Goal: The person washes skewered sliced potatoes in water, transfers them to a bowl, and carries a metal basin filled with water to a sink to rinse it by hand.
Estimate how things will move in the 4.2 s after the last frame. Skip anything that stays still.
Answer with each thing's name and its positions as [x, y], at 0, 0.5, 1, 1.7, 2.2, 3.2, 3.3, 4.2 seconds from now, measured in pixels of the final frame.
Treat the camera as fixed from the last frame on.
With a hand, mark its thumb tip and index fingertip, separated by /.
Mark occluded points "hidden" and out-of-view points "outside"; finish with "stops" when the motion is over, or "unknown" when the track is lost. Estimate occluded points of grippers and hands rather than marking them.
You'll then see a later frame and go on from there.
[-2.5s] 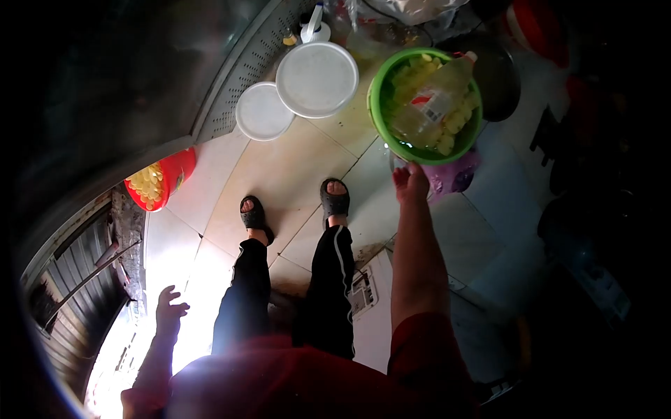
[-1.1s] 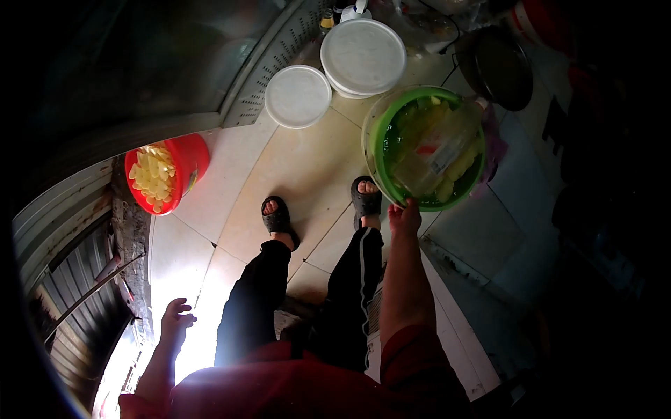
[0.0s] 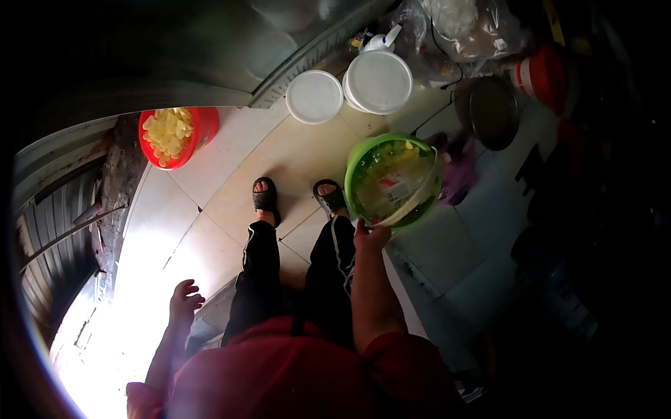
green plastic bucket of potato skewers: [393, 181] [393, 182] [390, 181] [321, 198] [197, 228] [133, 186] [131, 188] [130, 174]
left hand: [197, 298]/[192, 281] [220, 315]/[213, 299] [237, 355]/[230, 343] [240, 378]/[239, 370] [198, 379]/[200, 373] [175, 357]/[179, 354] [166, 354]/[170, 351] [121, 321]/[124, 316]
right hand: [378, 214]/[379, 214] [400, 201]/[398, 206] [419, 194]/[424, 204] [308, 233]/[313, 237] [160, 270]/[163, 268] [104, 223]/[107, 216] [101, 224]/[104, 216] [127, 260]/[131, 248]

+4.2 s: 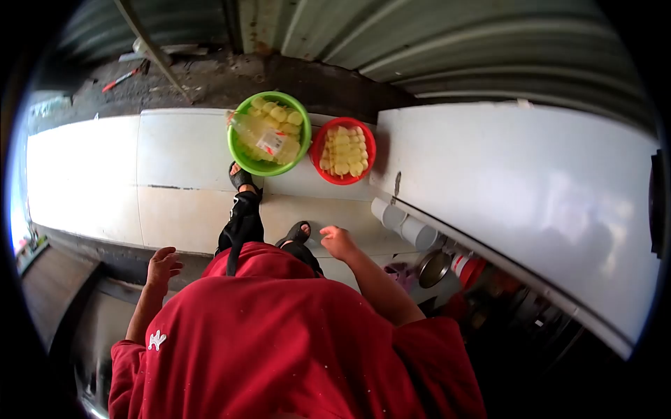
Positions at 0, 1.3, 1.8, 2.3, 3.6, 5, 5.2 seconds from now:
round metal basin: [433, 268] [433, 268] [433, 268] [433, 268] [433, 268] [430, 270] [432, 283]
left hand: [175, 256]/[175, 250] [332, 213]/[330, 201] [376, 269]/[375, 261] [416, 265]/[409, 260] [460, 279]/[458, 277] [452, 252]/[448, 253] [454, 263]/[451, 263]
right hand: [323, 240]/[322, 231] [331, 335]/[329, 331] [331, 348]/[331, 345] [370, 346]/[369, 344] [429, 313]/[427, 312] [416, 285]/[414, 285] [417, 302]/[417, 297]

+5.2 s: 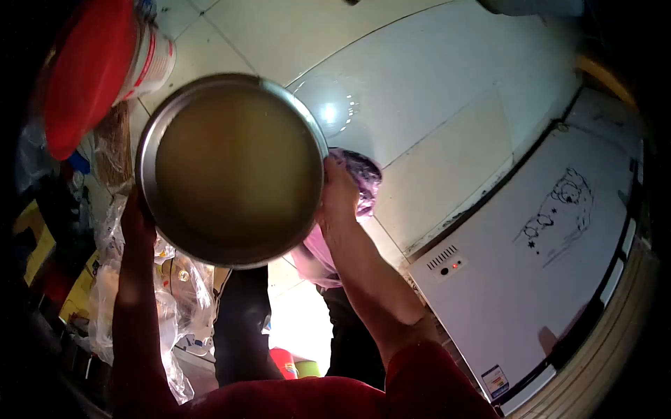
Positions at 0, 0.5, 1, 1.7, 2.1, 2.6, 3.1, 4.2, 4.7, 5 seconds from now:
round metal basin: [233, 170] [386, 372] [438, 405] [413, 410] [409, 411] [407, 413] [406, 413] [442, 403] [451, 395] [458, 391]
left hand: [134, 189]/[144, 181] [219, 396]/[235, 379] outside [426, 417]/[421, 408] [436, 408]/[432, 406] [439, 400]/[435, 399] [433, 398]/[430, 394] [461, 395]/[459, 393] [468, 385]/[467, 383] [473, 379]/[474, 377]
right hand: [334, 162]/[320, 161] [467, 360]/[466, 347] [462, 387]/[458, 383] [409, 410]/[411, 410] [393, 416]/[392, 414] outside outside [422, 412]/[423, 412] [435, 407]/[435, 406] [442, 405]/[442, 404]

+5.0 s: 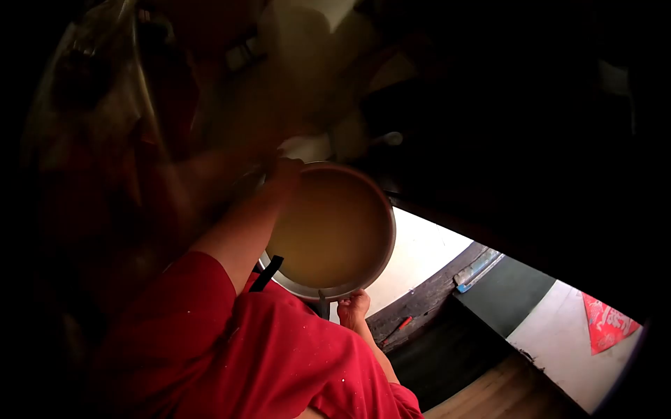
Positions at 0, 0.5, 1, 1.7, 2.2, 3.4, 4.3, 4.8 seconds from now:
round metal basin: [327, 230] [306, 197] [295, 135] [300, 63] [363, 12] [419, 27] stops
left hand: [301, 174]/[298, 170] [246, 128]/[250, 131] [217, 114]/[226, 117] [226, 68]/[235, 71] [298, 0]/[301, 7] outside outside outside
right hand: [352, 291]/[353, 286] [358, 250]/[357, 251] [365, 145]/[362, 148] [372, 61]/[370, 67] [424, 33]/[424, 33] [447, 75]/[441, 79] [451, 78]/[443, 84] [450, 82]/[442, 86]

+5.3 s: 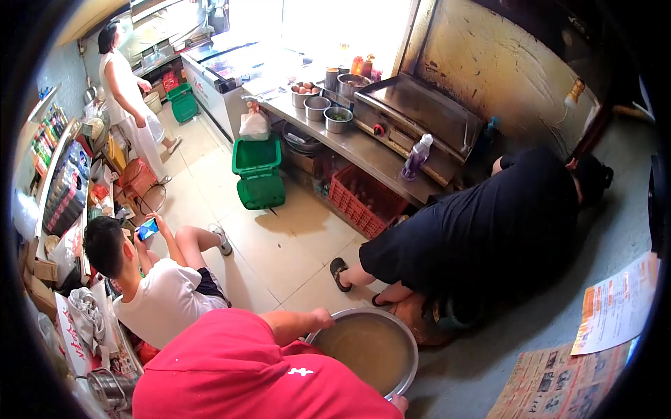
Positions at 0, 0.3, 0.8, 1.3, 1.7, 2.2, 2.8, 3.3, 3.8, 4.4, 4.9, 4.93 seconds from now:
left hand: [332, 324]/[326, 325] [325, 325]/[322, 327] [323, 323]/[320, 324] [315, 324]/[314, 324] [314, 324]/[312, 322] [314, 324]/[312, 324] [317, 327]/[314, 327] [318, 329]/[316, 329] [322, 329]/[318, 328] [317, 331]/[316, 328] [327, 319]/[325, 316] [329, 318]/[327, 314]
right hand: [393, 395]/[392, 400] [392, 392]/[390, 397] [391, 385]/[390, 390] [390, 382]/[390, 388] [390, 381]/[389, 387] [388, 384]/[387, 389] [387, 387]/[386, 392] [386, 388]/[384, 393] [385, 388]/[384, 393] [387, 392]/[386, 396] [393, 390]/[393, 389] [393, 389]/[394, 388]

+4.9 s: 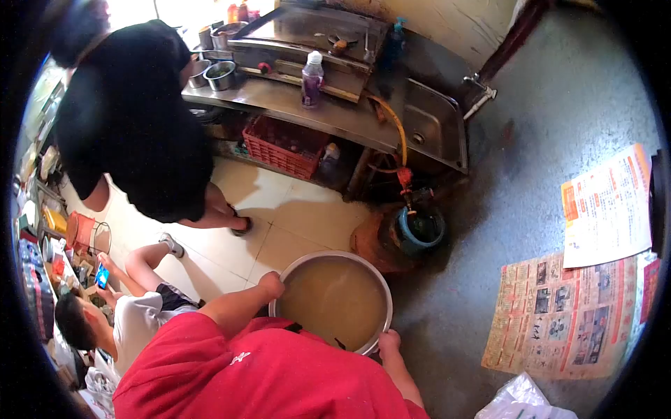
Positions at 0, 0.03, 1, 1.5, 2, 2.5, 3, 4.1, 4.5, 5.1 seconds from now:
round metal basin: [331, 304] [331, 302] [386, 181] [429, 151] [440, 139] [443, 128] [440, 127] [438, 117] [436, 104] [434, 133]
left hand: [279, 288]/[277, 284] [280, 286]/[278, 282] [342, 148]/[346, 147] [394, 118]/[395, 119] [408, 109]/[406, 112] [409, 111]/[408, 115] [376, 125]/[376, 127] [255, 176]/[253, 176] [255, 158]/[254, 157] [273, 168]/[272, 165]
right hand: [379, 335]/[380, 333] [379, 334]/[380, 332] [445, 238]/[444, 235] [478, 192]/[480, 194] [486, 179]/[485, 180] [485, 151]/[487, 153] [462, 162]/[473, 168] [447, 152]/[447, 154] [452, 137]/[464, 130] [442, 140]/[447, 145]

